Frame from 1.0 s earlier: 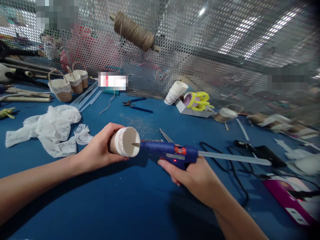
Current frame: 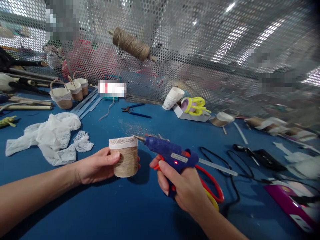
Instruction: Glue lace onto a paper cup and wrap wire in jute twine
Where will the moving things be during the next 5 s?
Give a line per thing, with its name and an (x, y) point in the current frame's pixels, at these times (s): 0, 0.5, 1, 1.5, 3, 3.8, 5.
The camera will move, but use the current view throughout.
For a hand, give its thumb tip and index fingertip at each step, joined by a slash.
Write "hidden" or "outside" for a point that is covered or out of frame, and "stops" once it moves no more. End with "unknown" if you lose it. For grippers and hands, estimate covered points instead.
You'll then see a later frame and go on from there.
twine-wrapped paper cup with lace trim: (125, 157) (125, 149) (124, 152) (126, 164) stops
blue hot glue gun: (171, 154) (170, 153) (174, 152) (178, 152) (180, 156) (181, 157) (180, 159)
left hand: (159, 155)/(174, 153) (165, 164)/(169, 142) (160, 162)/(173, 150) (156, 169)/(175, 156) (159, 169)/(171, 153) stops
right hand: (195, 158)/(191, 163) (195, 158)/(193, 165) (200, 158)/(197, 167) (203, 159)/(202, 164) (203, 168)/(218, 179) (203, 167)/(223, 182) (204, 166)/(203, 161)

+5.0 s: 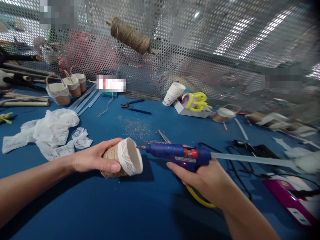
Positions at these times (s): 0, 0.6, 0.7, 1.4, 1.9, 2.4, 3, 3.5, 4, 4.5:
twine-wrapped paper cup with lace trim: (123, 159) (123, 158) (123, 157) (123, 156) (123, 157) (123, 159) (123, 152) (123, 146) (126, 148) (126, 146)
blue hot glue gun: (180, 155) (180, 155) (180, 155) (180, 157) (178, 151) (180, 152) (175, 155) (183, 149) (178, 148) (176, 150)
left hand: (158, 167)/(169, 151) (158, 168)/(170, 151) (158, 167)/(169, 150) (160, 168)/(169, 147) (155, 166)/(171, 148) (158, 170)/(170, 150) (159, 171)/(168, 145) (163, 170)/(167, 136) (162, 165)/(167, 137) (164, 162)/(167, 134)
right hand: (204, 162)/(203, 157) (203, 162)/(205, 161) (203, 162)/(205, 159) (206, 162)/(207, 164) (201, 161)/(209, 170) (203, 162)/(211, 169) (203, 166)/(215, 175) (208, 161)/(221, 178) (204, 158)/(222, 175) (203, 162)/(219, 180)

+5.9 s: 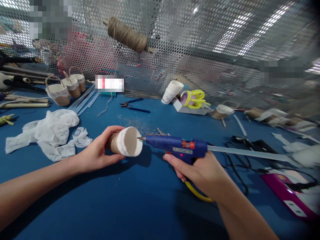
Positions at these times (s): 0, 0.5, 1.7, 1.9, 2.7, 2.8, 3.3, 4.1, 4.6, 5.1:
twine-wrapped paper cup with lace trim: (126, 142) (124, 139) (126, 151) (125, 152) (127, 147) (126, 144) (124, 140) (123, 142) (120, 138) (121, 123)
blue hot glue gun: (178, 147) (177, 147) (176, 148) (173, 148) (177, 145) (175, 147) (173, 153) (168, 154) (174, 140) (169, 115)
left hand: (162, 155)/(163, 130) (161, 149)/(161, 124) (164, 177)/(169, 144) (163, 177)/(169, 147) (163, 164)/(168, 138) (163, 160)/(166, 136) (161, 150)/(163, 129) (162, 152)/(162, 131) (162, 149)/(156, 130) (168, 135)/(164, 120)
right hand: (200, 155)/(211, 166) (200, 156)/(214, 172) (200, 158)/(208, 166) (199, 159)/(213, 171) (202, 156)/(220, 174) (201, 159)/(216, 174) (199, 160)/(208, 173) (195, 162)/(202, 174) (205, 150)/(203, 152) (204, 119)/(207, 122)

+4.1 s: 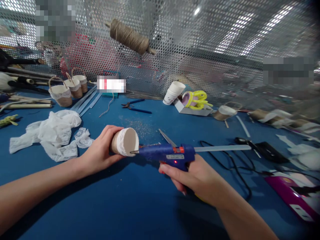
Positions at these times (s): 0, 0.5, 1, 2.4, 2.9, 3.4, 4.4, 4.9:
twine-wrapped paper cup with lace trim: (125, 143) (121, 138) (122, 122) (126, 117) stops
blue hot glue gun: (170, 155) (176, 141) (170, 116) hidden hidden hidden hidden hidden
thin metal wires: hidden hidden hidden hidden hidden hidden (142, 94) (136, 128)
left hand: (163, 153)/(164, 132) (163, 150)/(157, 131) (169, 136)/(165, 121) (156, 125)/(161, 114) (157, 126)/(162, 117) (157, 126)/(162, 118) (175, 128)/(178, 120) (181, 143)/(182, 143)
right hand: (197, 164)/(204, 176) (207, 151)/(205, 154) (206, 120)/(208, 123) unknown

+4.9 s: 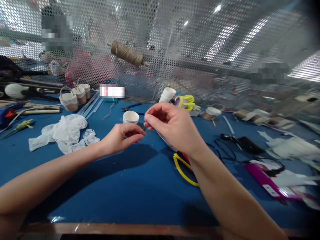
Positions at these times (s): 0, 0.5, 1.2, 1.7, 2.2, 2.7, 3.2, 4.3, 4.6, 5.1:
thin metal wires: (146, 125) (150, 125) (146, 127) (144, 130) (145, 129) (146, 129) (171, 114) (142, 119) (143, 124) (146, 125)
left hand: (180, 138)/(180, 138) (179, 141)/(178, 140) (184, 138)/(178, 142) (183, 142)/(181, 144) (179, 135)/(176, 139) (180, 136)/(177, 139) (166, 147)/(162, 137) (176, 115)/(175, 125) (178, 127)/(180, 136) (181, 129)/(179, 137)
right hand: (183, 119)/(183, 120) (185, 122)/(185, 123) (181, 126)/(185, 128) (180, 130)/(181, 132) (179, 128)/(179, 131) (181, 128)/(181, 131) (198, 116)/(199, 118) (183, 117)/(185, 119) (180, 122)/(184, 125) (181, 123)/(185, 126)

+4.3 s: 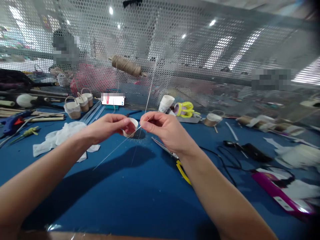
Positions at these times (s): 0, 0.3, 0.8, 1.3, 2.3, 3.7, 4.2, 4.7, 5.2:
thin metal wires: (141, 125) (142, 131) (144, 131) (146, 131) (142, 135) (147, 133) stops
left hand: (172, 122)/(172, 131) (174, 133)/(177, 142) (177, 135)/(175, 143) (184, 137)/(177, 137) (172, 142)/(173, 139) (180, 134)/(180, 145) (179, 137)/(174, 142) (182, 140)/(174, 144) (178, 137)/(181, 145)
right hand: (178, 124)/(181, 126) (176, 128)/(180, 131) (177, 130)/(181, 132) (178, 130)/(181, 133) (174, 135)/(176, 139) (182, 129)/(185, 133) (178, 127)/(180, 131) (178, 127)/(181, 130) (180, 127)/(184, 130)

